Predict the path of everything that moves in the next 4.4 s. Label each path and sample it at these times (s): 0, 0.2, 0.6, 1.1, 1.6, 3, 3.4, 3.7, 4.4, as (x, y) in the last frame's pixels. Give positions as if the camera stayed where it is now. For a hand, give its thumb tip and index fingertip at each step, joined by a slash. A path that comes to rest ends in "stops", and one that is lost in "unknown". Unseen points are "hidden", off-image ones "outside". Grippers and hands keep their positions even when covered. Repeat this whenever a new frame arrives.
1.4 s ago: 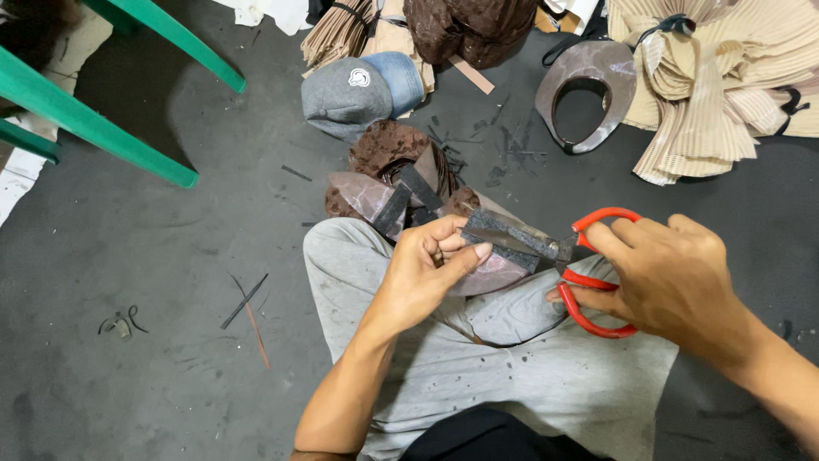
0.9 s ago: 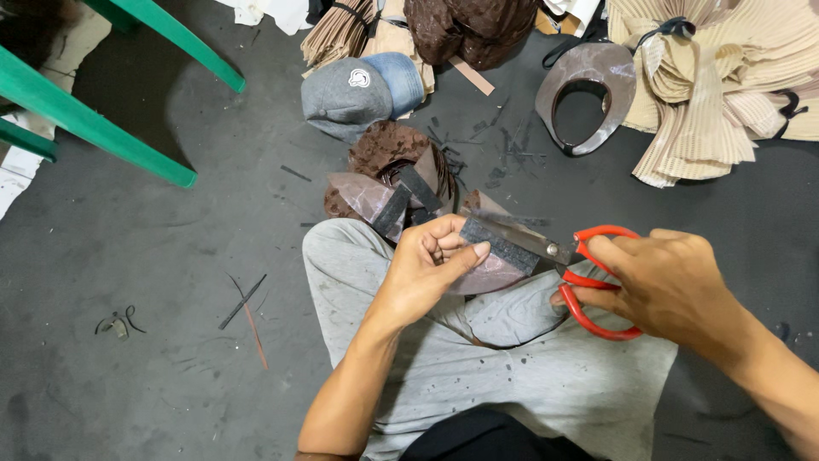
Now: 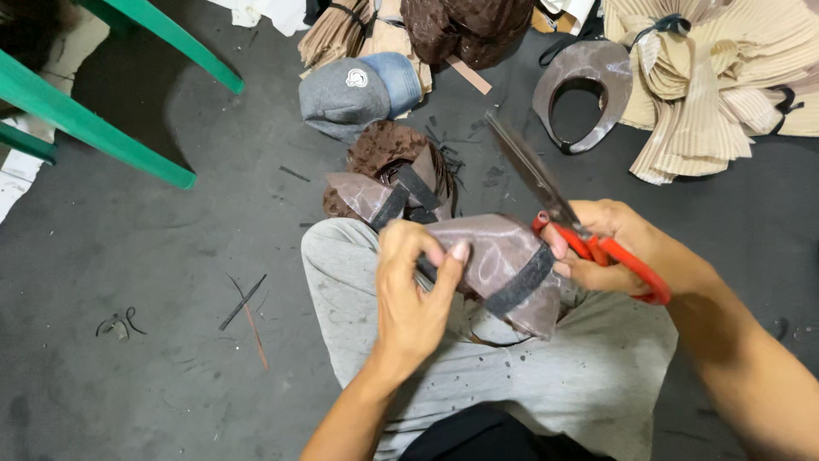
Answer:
red-handled scissors: (563, 218) (557, 234) (597, 214) (608, 242) (597, 240) (563, 256) (557, 258) (558, 256) (616, 210)
mauve visor brim with black strap: (503, 269) (515, 296) (484, 244) (468, 213) (464, 260) (469, 284) (478, 289) (478, 288) (516, 223)
left hand: (461, 251)/(433, 262) (506, 303)/(493, 253) (469, 254)/(444, 208) (458, 241)/(449, 219) (453, 242)/(456, 228) (471, 260)/(446, 174) (481, 266)/(437, 161) (481, 265)/(436, 164) (482, 232)/(493, 240)
right hand: (560, 275)/(565, 260) (551, 287)/(559, 268) (568, 251)/(602, 223) (595, 291)/(633, 245) (599, 277)/(629, 221) (581, 296)/(606, 247) (579, 297)/(601, 247) (578, 295)/(599, 248) (553, 250)/(577, 239)

